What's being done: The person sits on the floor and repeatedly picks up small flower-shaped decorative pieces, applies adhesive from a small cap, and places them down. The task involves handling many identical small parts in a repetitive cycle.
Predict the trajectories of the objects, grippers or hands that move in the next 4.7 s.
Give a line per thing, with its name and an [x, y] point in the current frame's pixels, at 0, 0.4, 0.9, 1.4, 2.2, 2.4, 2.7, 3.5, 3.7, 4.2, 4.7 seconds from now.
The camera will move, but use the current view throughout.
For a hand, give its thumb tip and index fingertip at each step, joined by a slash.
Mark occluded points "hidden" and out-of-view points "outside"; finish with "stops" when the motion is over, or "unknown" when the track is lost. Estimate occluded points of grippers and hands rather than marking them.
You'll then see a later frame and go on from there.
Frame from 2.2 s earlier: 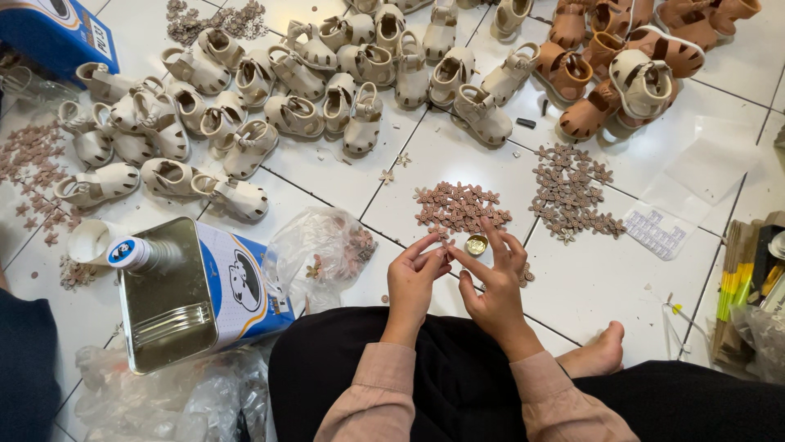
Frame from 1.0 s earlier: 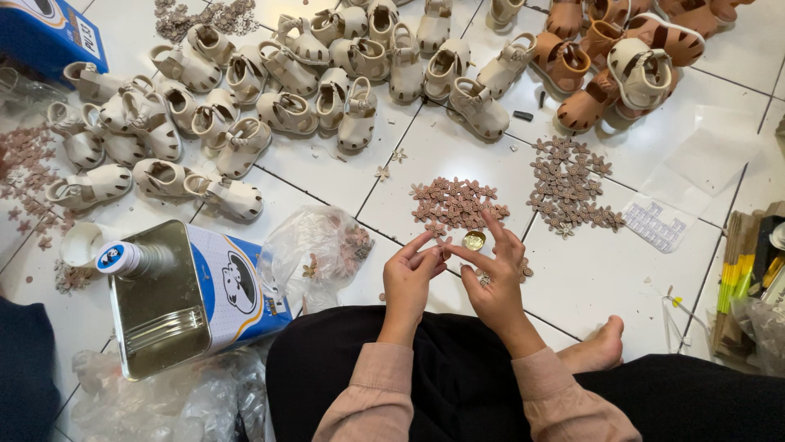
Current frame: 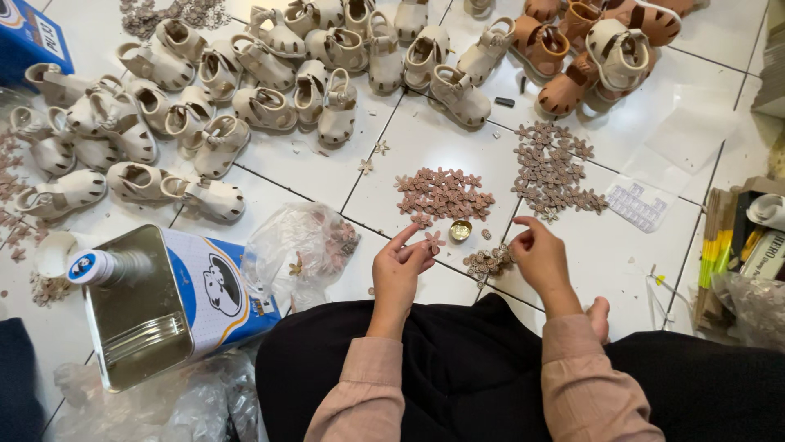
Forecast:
pink flower-shaped piece: [434, 241] [439, 240] [446, 241] [450, 247] [442, 236] [442, 237] [439, 235] [433, 231] [444, 237] [454, 242] [457, 248]
tiny round flower center: hidden hidden [470, 245] [456, 246] [462, 255] [466, 260] [456, 254] [497, 229] [482, 235] [458, 242] [457, 248]
left hand: [426, 244]/[418, 225] [429, 244]/[422, 225] [438, 243]/[430, 222] [446, 246]/[440, 224] [431, 239]/[428, 218] [433, 239]/[431, 219] [430, 239]/[424, 220] [428, 238]/[407, 209] [440, 237]/[405, 208] [450, 244]/[416, 212] [447, 245]/[427, 215]
right hand: [512, 240]/[510, 217] [463, 255]/[455, 225] [475, 247]/[490, 204] [459, 253]/[479, 209] [467, 253]/[471, 211] [469, 254]/[477, 212] [458, 257]/[477, 209] [503, 230]/[523, 200] [488, 235]/[509, 200] [464, 247]/[481, 211] [481, 236]/[485, 206]

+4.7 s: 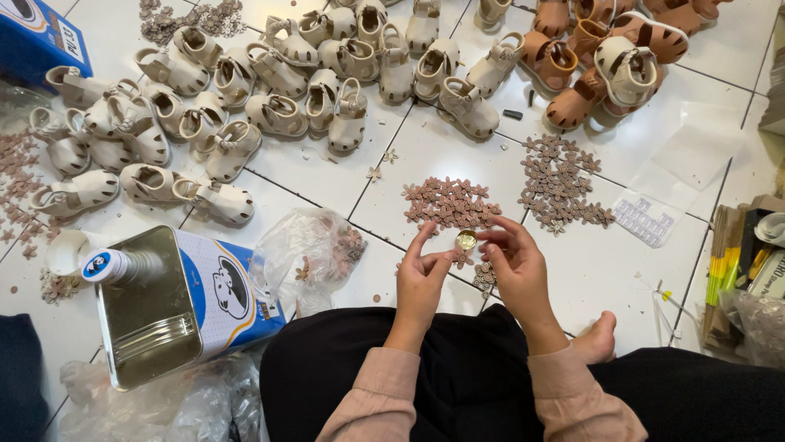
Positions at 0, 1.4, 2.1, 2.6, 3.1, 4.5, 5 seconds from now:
small gold metal adhesive cap: [466, 241] [466, 241] [456, 231] [460, 247] [448, 261] stops
pink flower-shaped piece: [462, 258] [459, 267] [406, 229] stops
tiny round flower center: [462, 258] [459, 267] [406, 231] [406, 231] [406, 231] hidden hidden
left hand: [452, 254]/[433, 224] [455, 265]/[456, 259] [362, 253]/[351, 234] [378, 232]/[392, 233] [377, 229]/[388, 222] [421, 244]/[420, 239] [423, 244]/[423, 238]
right hand: [487, 246]/[491, 217] [465, 261]/[467, 236] [437, 230]/[449, 204] [454, 257]/[464, 209] [450, 269]/[461, 217] [449, 271]/[455, 254] [435, 268]/[441, 252]

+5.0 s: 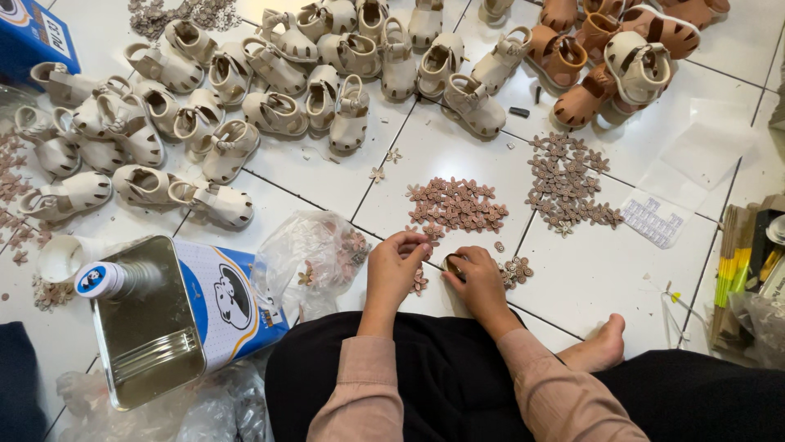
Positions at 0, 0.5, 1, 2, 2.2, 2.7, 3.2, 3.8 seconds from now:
pink flower-shaped piece: [429, 243] [432, 248] [432, 243] [448, 245] [448, 246] [450, 247] stops
left hand: [427, 245]/[426, 239] [429, 248]/[427, 242] [427, 241]/[428, 234] [446, 249]/[441, 228] stops
right hand: [439, 270]/[445, 253] [439, 271]/[443, 260] [457, 273]/[464, 251] [463, 275]/[454, 250] [463, 276]/[453, 249] [469, 274]/[455, 253] [466, 275]/[451, 254] [474, 273]/[459, 250]

